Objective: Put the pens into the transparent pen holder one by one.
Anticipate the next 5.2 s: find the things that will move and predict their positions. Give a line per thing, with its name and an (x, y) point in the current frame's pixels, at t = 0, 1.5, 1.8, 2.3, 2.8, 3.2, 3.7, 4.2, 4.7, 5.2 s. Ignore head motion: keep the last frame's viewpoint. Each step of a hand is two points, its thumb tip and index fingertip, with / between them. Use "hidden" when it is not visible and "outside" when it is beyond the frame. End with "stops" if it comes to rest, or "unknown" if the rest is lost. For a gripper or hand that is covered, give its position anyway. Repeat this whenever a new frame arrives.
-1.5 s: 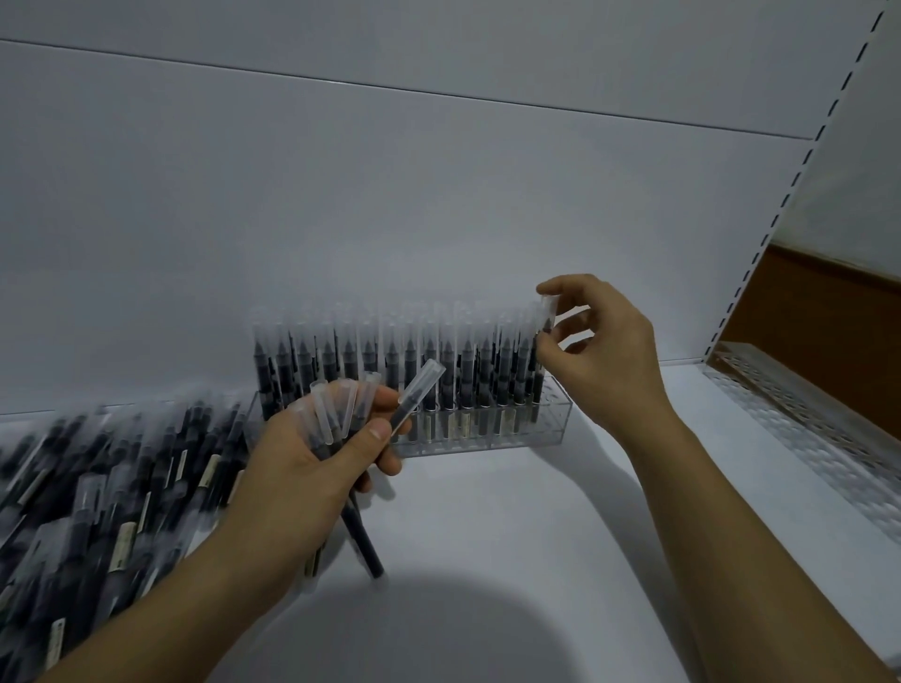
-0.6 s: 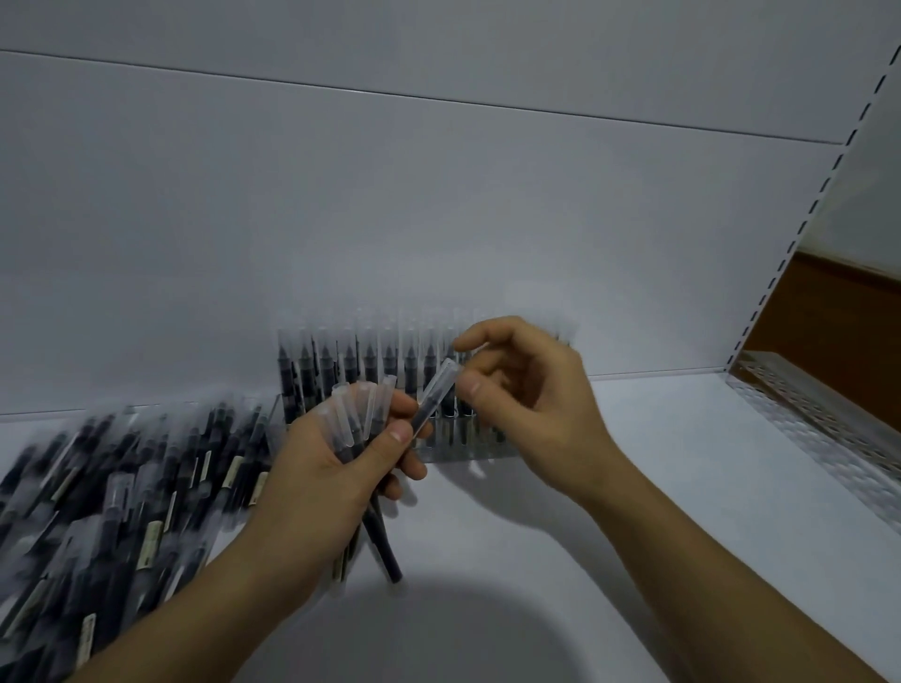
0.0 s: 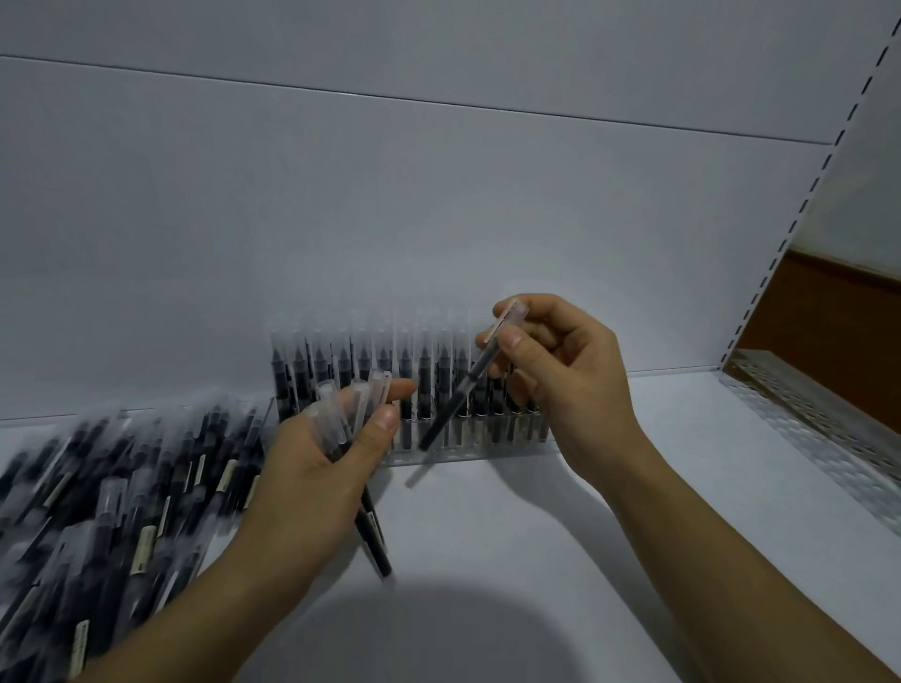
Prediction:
bunch of black pens: (351, 451) (375, 472) (380, 478) (376, 477) (372, 474) (364, 472) (356, 465) (349, 458) (351, 464) (360, 469)
black pen with clear cap: (467, 384) (608, 344) (594, 339) (556, 368) (557, 375) hidden hidden hidden hidden hidden
black pen with clear cap: hidden (416, 436) (433, 438) (426, 441) (424, 438) (414, 439) (421, 423) (494, 391) (580, 347) (600, 336)
black pen with clear cap: hidden hidden hidden hidden hidden hidden hidden hidden (396, 432) (408, 449)
left hand: (387, 407)/(412, 374) (402, 434)/(426, 432) (410, 439)/(440, 425) (411, 436)/(434, 426) (408, 433)/(428, 425) (402, 429)/(416, 426) (389, 408)/(410, 399) (388, 400)/(403, 393) (399, 425)/(408, 420) (401, 435)/(428, 410)
right hand: (501, 333)/(500, 319) (644, 284)/(636, 272) (633, 280)/(628, 271) (568, 322)/(560, 303) (580, 325)/(594, 287) (508, 344)/(499, 330) (440, 386)/(449, 385) (518, 313)/(520, 326) (609, 273)/(606, 284) (624, 283)/(623, 277)

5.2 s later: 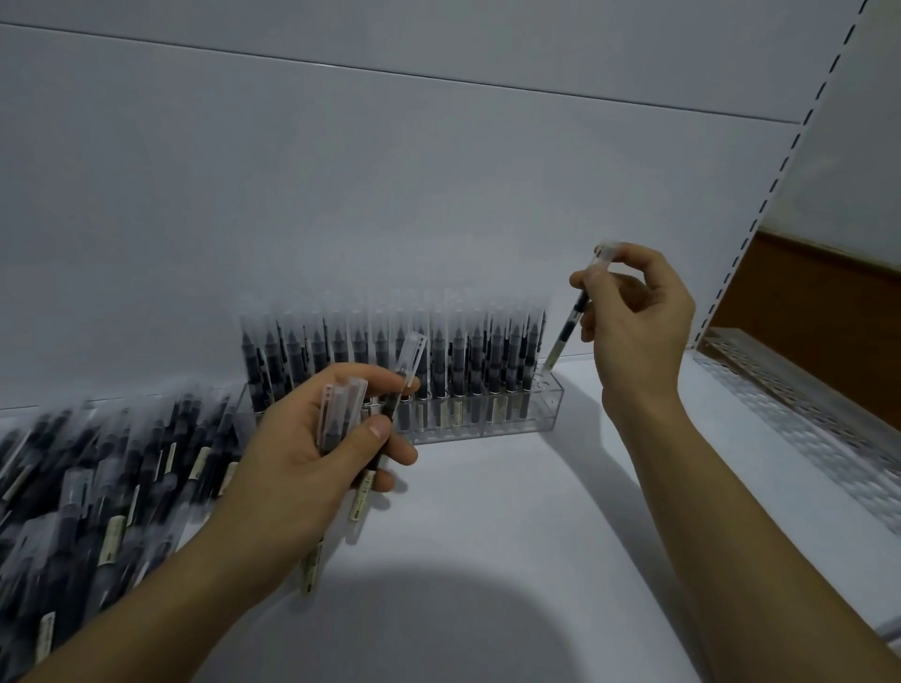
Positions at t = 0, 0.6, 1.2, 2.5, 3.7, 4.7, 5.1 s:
bunch of black pens: (334, 451) (336, 451) (332, 448) (309, 426) (348, 426) (326, 415) (307, 415)
black pen with clear cap: (574, 314) (546, 348) (541, 357) hidden hidden hidden hidden
black pen with clear cap: (383, 430) (383, 437) (380, 420) (506, 338) (563, 334) (554, 351) (549, 360)
left hand: (376, 416)/(402, 390) (380, 420)/(414, 398) (377, 416)/(396, 404) (350, 373)/(374, 345) (369, 400)/(401, 381) (346, 397)/(340, 446) (315, 407)/(289, 448)
right hand: (598, 261)/(597, 256) (553, 304)/(553, 291) (558, 316)/(571, 286) (535, 272)/(521, 273) (577, 287)/(579, 264) (552, 324)/(560, 312) (544, 343)/(553, 320)

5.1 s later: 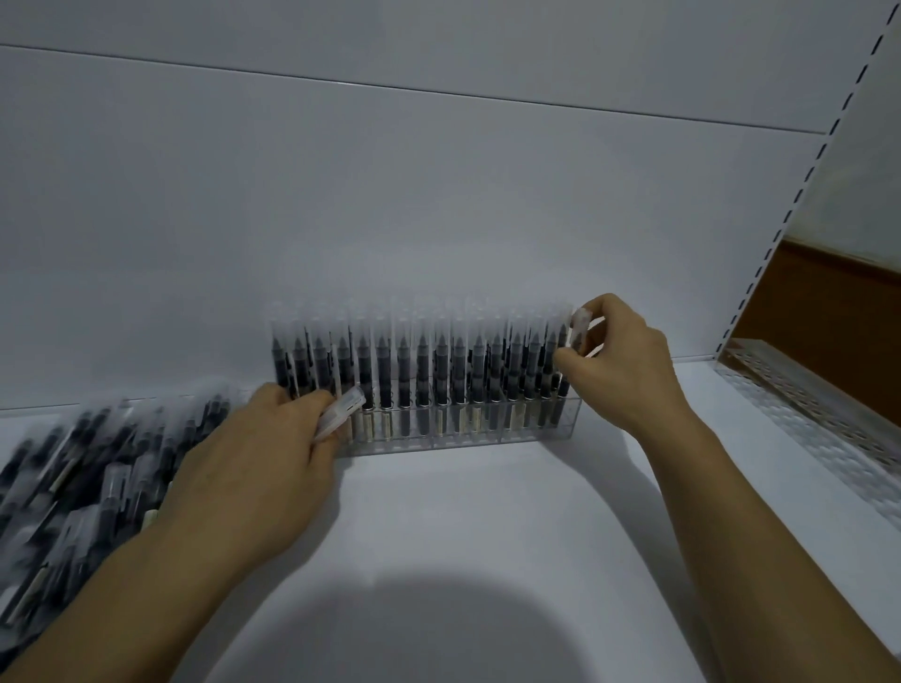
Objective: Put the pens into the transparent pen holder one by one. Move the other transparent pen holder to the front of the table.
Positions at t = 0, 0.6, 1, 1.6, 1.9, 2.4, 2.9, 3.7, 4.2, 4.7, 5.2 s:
transparent pen holder: (424, 421) (429, 422) (434, 405) (433, 384) (431, 384) (446, 380) stops
transparent pen holder: (821, 415) (821, 415) (821, 415) (821, 415) (821, 415) (821, 415) (821, 415) (863, 440) (805, 481) (406, 473) (345, 410)
bunch of black pens: (332, 418) (343, 436) (362, 431) (373, 415) (371, 410) (372, 418) (401, 407) (478, 452) (431, 433) (291, 368) (230, 356)
left hand: (340, 410)/(315, 450) (350, 431)/(325, 469) (377, 430)/(353, 475) (375, 410)/(358, 444) (364, 411)/(353, 440) (368, 422)/(353, 451) (394, 421)/(386, 413) (471, 457)/(484, 468) (437, 439)/(442, 466) (328, 351)/(304, 398) (313, 372)/(309, 356)
right hand: (563, 351)/(572, 329) (549, 385)/(552, 377) (559, 373)/(567, 362) (544, 368)/(558, 354) (543, 373)/(558, 356) (553, 374)/(575, 350) (565, 381)/(594, 363) (829, 451)/(860, 406) (828, 484)/(813, 429) (540, 447)/(537, 382) (490, 426)/(504, 363)

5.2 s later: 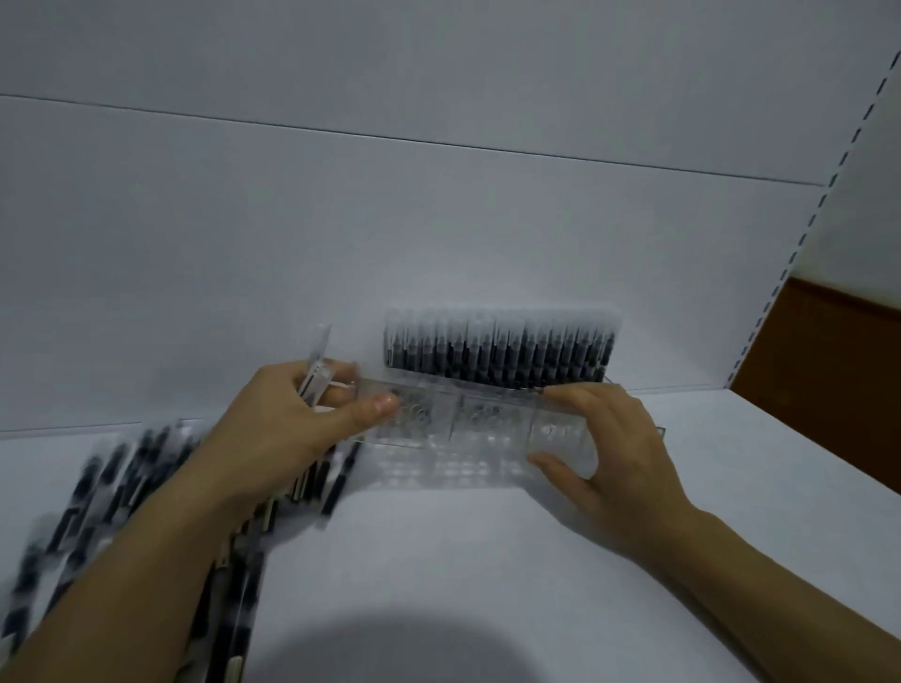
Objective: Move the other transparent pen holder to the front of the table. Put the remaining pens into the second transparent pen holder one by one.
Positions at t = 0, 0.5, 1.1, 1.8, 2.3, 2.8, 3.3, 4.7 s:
transparent pen holder: (493, 435) (476, 440) (478, 435) (516, 440) (520, 469) (517, 472) (529, 467) (529, 467)
bunch of black pens: (313, 383) (324, 393) (340, 403) (356, 404) (310, 371) (323, 370) (335, 376) hidden
black pen with clear cap: hidden hidden hidden hidden hidden hidden (361, 377) (385, 408)
left hand: (391, 399)/(374, 383) (402, 435)/(384, 392) (398, 471)/(389, 399) (393, 482)/(383, 401) (322, 379)/(350, 376) (331, 381)/(338, 376) (354, 379)/(372, 388) (304, 389)/(292, 365)
right hand: (535, 450)/(547, 391) (523, 483)/(533, 410) (455, 426)/(451, 393) (463, 476)/(462, 399) (454, 518)/(448, 440) (447, 517)/(447, 438) (408, 371)/(395, 331) (400, 371)/(392, 354)

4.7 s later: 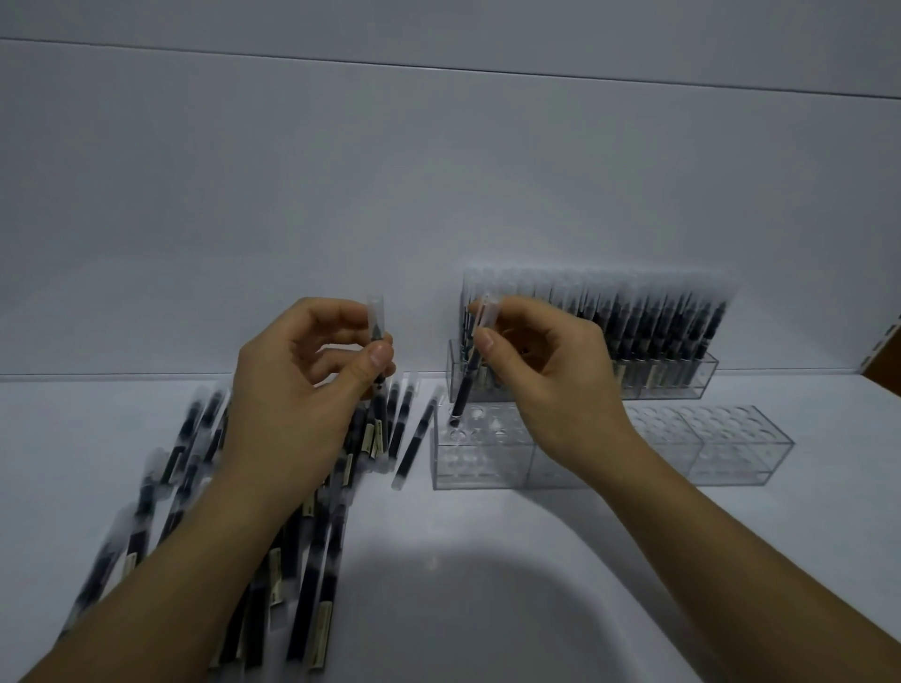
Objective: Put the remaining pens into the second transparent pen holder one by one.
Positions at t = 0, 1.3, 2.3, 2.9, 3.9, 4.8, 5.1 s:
black pen with clear cap: (470, 370) (461, 386) stops
black pen with clear cap: (379, 363) (444, 412) (489, 369) (486, 381) stops
bunch of black pens: hidden hidden hidden hidden (182, 507) (203, 510) (192, 500)
left hand: (386, 346)/(374, 320) (462, 415)/(424, 369) (466, 439)/(447, 387) (460, 449)/(444, 383) (241, 479)/(123, 482) (205, 580)/(168, 557) (181, 555)/(156, 536)
right hand: (482, 333)/(474, 314) (460, 376)/(454, 353) (497, 321)/(496, 308) (488, 347)/(491, 345) (403, 472)/(409, 471) (393, 492)/(386, 481) (394, 494)/(384, 477)

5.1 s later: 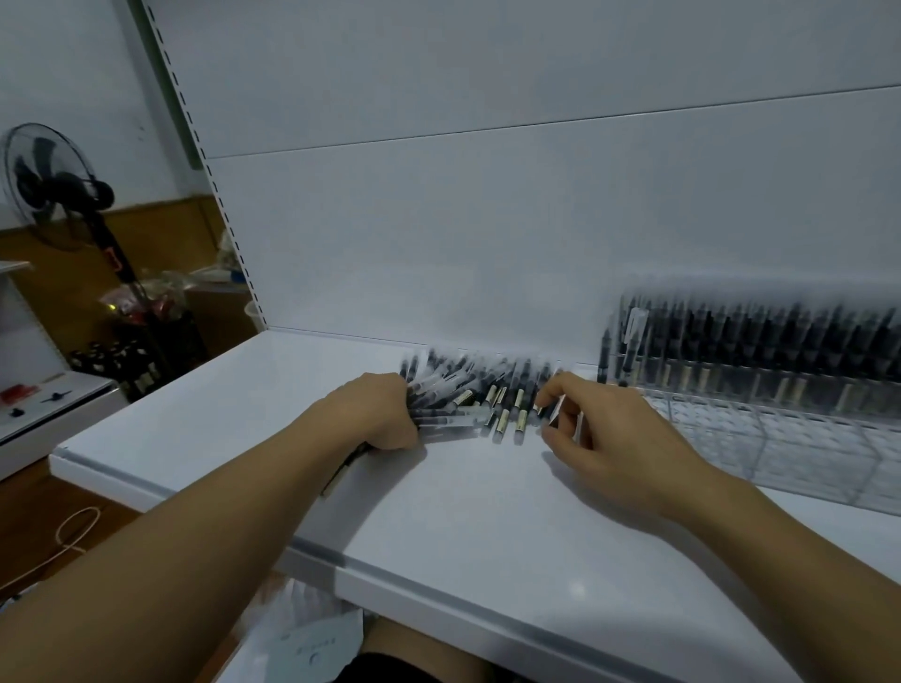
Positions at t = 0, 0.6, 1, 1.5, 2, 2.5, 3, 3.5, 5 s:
bunch of black pens: (415, 408) (401, 370) (454, 300) (485, 297) (480, 309) (522, 342) (527, 340) stops
black pen with clear cap: hidden hidden (480, 360) (545, 341) (626, 329) (723, 286) (722, 298) (677, 324) (649, 362)
left hand: (407, 438)/(395, 424) (426, 372)/(415, 382) (486, 295)/(490, 293) (500, 272)/(516, 279) (508, 310)/(511, 292) (554, 347)/(559, 329) (557, 353)/(562, 334) (561, 353)/(566, 331) (563, 351)/(570, 329)
right hand: (542, 429)/(536, 413) (546, 422)/(538, 414) (554, 397)/(553, 401) (582, 376)/(578, 360) (657, 340)/(627, 352) (724, 296)/(700, 290) (720, 289)/(692, 273) (682, 321)/(670, 304) (646, 362)/(650, 345)

